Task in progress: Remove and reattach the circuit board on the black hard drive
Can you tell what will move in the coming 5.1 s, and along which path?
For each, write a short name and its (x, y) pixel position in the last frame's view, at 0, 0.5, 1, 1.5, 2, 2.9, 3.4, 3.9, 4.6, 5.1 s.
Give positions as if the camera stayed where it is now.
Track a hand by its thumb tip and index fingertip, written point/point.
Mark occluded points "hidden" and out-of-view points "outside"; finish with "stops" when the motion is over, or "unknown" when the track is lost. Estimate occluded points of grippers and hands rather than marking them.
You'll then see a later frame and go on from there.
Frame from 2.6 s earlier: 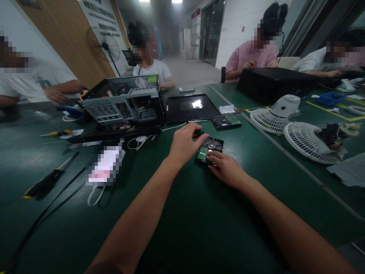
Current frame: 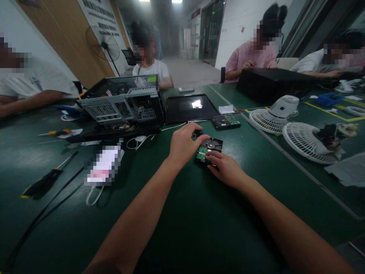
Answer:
left hand: (206, 135)/(203, 130) (200, 132)/(204, 128) (205, 134)/(203, 129) (203, 134)/(205, 128) (205, 135)/(202, 127) (204, 134)/(205, 130) (198, 131)/(205, 128) (206, 135)/(200, 130) (203, 133)/(204, 128) (200, 133)/(206, 129)

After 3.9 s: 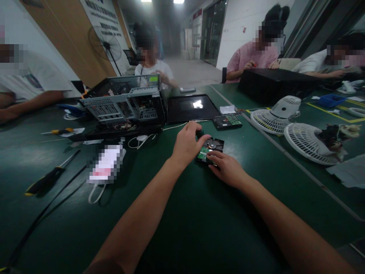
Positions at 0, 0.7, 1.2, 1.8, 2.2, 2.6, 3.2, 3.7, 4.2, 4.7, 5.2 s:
left hand: (207, 135)/(202, 130) (204, 134)/(206, 128) (202, 133)/(207, 129) (206, 134)/(202, 130) (202, 133)/(206, 128) (206, 135)/(207, 131) (209, 137)/(204, 130) (200, 133)/(204, 127) (203, 133)/(208, 129) stops

